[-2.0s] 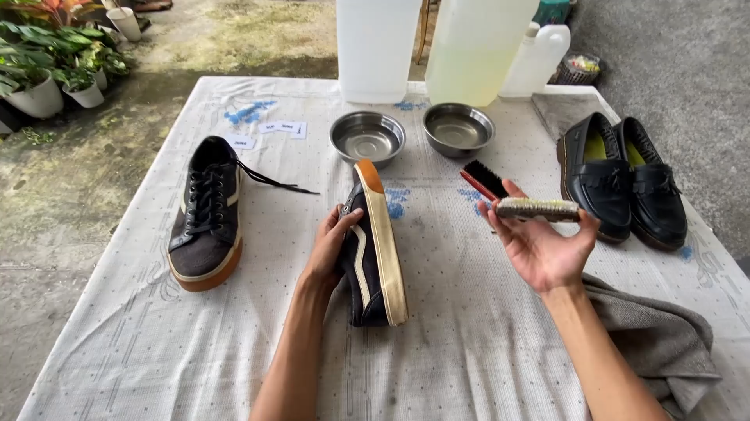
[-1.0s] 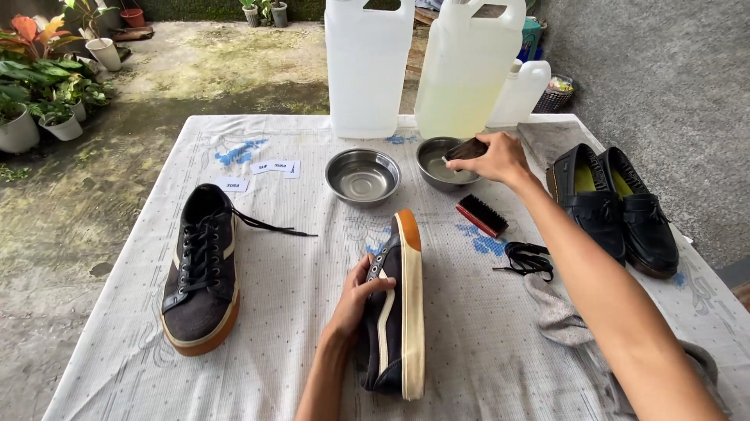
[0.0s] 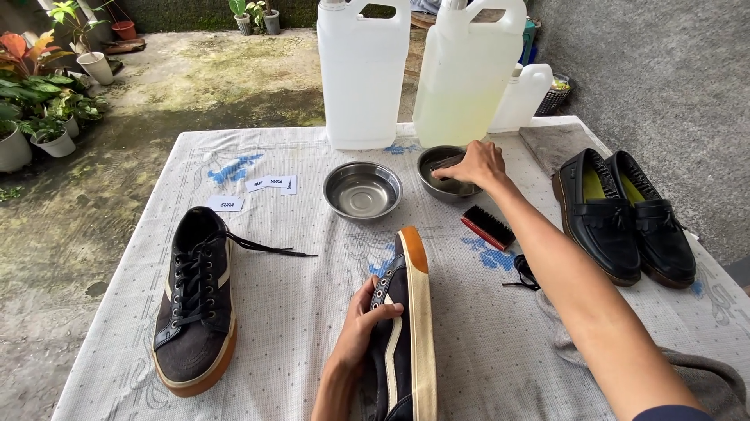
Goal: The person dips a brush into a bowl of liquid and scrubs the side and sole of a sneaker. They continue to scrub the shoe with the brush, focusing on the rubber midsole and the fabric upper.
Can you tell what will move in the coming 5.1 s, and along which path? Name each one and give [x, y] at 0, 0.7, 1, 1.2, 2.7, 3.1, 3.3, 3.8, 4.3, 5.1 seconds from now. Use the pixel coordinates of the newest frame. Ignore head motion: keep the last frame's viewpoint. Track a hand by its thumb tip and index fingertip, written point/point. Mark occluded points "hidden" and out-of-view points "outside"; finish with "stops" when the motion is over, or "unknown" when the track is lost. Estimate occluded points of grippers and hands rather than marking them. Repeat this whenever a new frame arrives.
dark wooden brush with white bristles: [448, 163] [448, 163] [453, 146] [453, 148] [464, 144] [463, 148] [492, 94] [468, 134] [469, 132] [457, 152]
right hand: [431, 174]/[469, 164] [431, 174]/[468, 163] [435, 154]/[473, 144] [435, 157]/[474, 150] [443, 154]/[473, 132] [444, 158]/[471, 135] [470, 101]/[504, 76] [447, 138]/[471, 119] [449, 137]/[478, 114] [439, 166]/[464, 125]

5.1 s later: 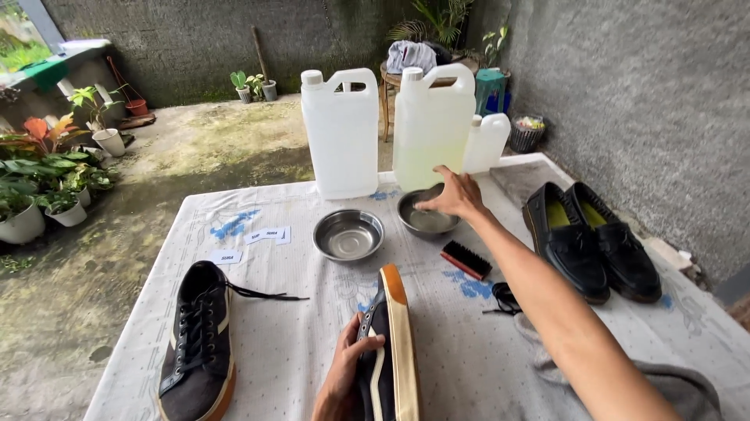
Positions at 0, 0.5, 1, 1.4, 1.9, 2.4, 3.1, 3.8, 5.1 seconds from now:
right hand: [415, 207]/[435, 170] [416, 206]/[442, 166] [415, 206]/[442, 169] [422, 200]/[451, 175] [421, 214]/[447, 181] [416, 206]/[445, 180] [420, 212]/[448, 185] [417, 200]/[445, 167] [418, 201]/[447, 174]

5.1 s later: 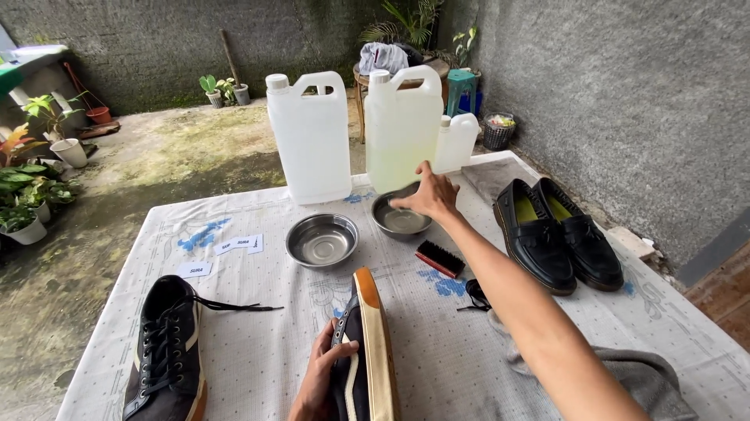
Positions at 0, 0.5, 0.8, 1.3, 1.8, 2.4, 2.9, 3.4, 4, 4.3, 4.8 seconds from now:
unlaced black sneaker with cream sole: [366, 353] [363, 358] [363, 355] [364, 358] [363, 356] [364, 357] [362, 360] [366, 368] [368, 373] stops
dark wooden brush with white bristles: [405, 192] [409, 191] [412, 191] [437, 116] [407, 192] [415, 188] [417, 178] [430, 245] [439, 303] [439, 309] [433, 322]
left hand: [355, 345]/[354, 319] [354, 344]/[351, 330] [355, 343]/[355, 326] [358, 344]/[353, 330] [357, 344]/[350, 331] [358, 345]/[355, 329] [356, 345]/[352, 329] [359, 344]/[357, 328] [364, 350]/[354, 333] [372, 348]/[359, 329] [376, 344]/[359, 332]
right hand: [391, 203]/[418, 175] [391, 198]/[421, 182] [394, 198]/[426, 180] [444, 104]/[439, 111] [390, 201]/[408, 184] [397, 195]/[417, 188] [403, 179]/[419, 170] [456, 232]/[415, 243] [473, 284]/[418, 297] [476, 291]/[417, 299] [469, 300]/[409, 306]

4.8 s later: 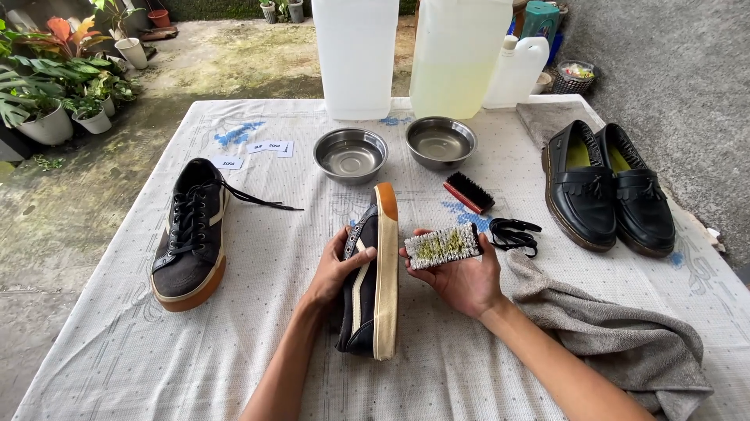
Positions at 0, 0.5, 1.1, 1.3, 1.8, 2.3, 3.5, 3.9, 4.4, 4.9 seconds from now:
unlaced black sneaker with cream sole: [370, 276] [370, 276] [374, 282] [373, 285] [373, 293] [370, 301] [370, 311] stops
dark wooden brush with white bristles: [443, 247] [443, 248] [448, 249] [420, 271] [399, 285] [406, 299] [420, 276] [423, 265] [412, 276] [405, 293]
left hand: [379, 251]/[366, 238] [374, 253]/[358, 242] [379, 257]/[364, 247] [380, 258]/[366, 247] [380, 267]/[370, 247] [374, 275]/[393, 222] [379, 296]/[391, 219] stops
right hand: [486, 231]/[422, 228] [490, 229]/[421, 228] [488, 256]/[441, 220] [423, 322]/[428, 241] [404, 334]/[387, 269] [415, 347]/[394, 282] [417, 328]/[411, 274] [416, 310]/[413, 261] [416, 326]/[399, 273] [417, 342]/[391, 291]

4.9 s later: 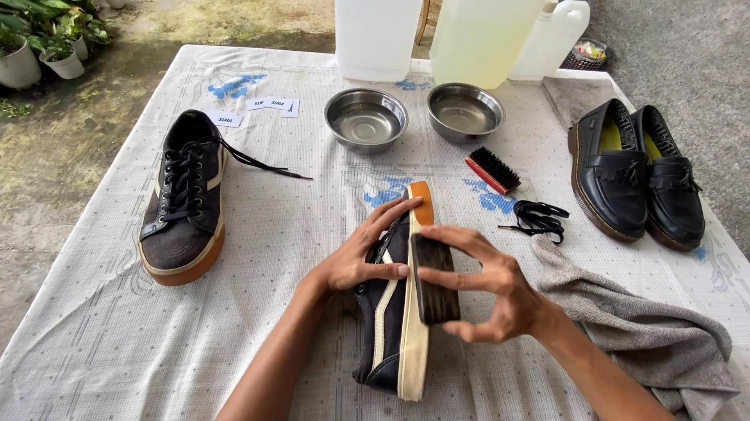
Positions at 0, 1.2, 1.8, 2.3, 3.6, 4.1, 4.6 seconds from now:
dark wooden brush with white bristles: [435, 278] [436, 281] [433, 225] [441, 264] [451, 266] [432, 258] [431, 237]
left hand: [411, 279]/[418, 195] [406, 288]/[418, 198] [406, 300]/[412, 195] [409, 298]/[414, 195] [411, 300]/[414, 198] [413, 297]/[414, 197] [406, 306]/[411, 194]
right hand: [446, 331]/[419, 275] [446, 333]/[425, 282] [436, 279]/[421, 230] [449, 315]/[423, 270] [449, 314]/[430, 270] [435, 310]/[410, 263] [434, 287]/[414, 245]

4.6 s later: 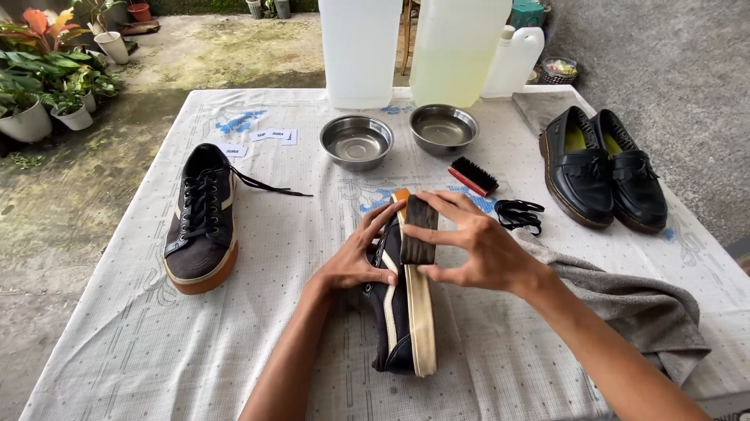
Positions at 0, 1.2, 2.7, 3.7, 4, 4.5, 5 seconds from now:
dark wooden brush with white bristles: [418, 230] [422, 287] [445, 317] [441, 312] [418, 220] [415, 196] [411, 207]
left hand: [402, 292]/[400, 199] [401, 268]/[404, 204] [406, 266]/[404, 204] [413, 279]/[402, 200] stops
right hand: [425, 274]/[405, 239] [418, 332]/[400, 289] [444, 376]/[434, 320] [453, 357]/[416, 308] [426, 262]/[403, 219] [425, 221]/[400, 191] [422, 239]/[394, 206]

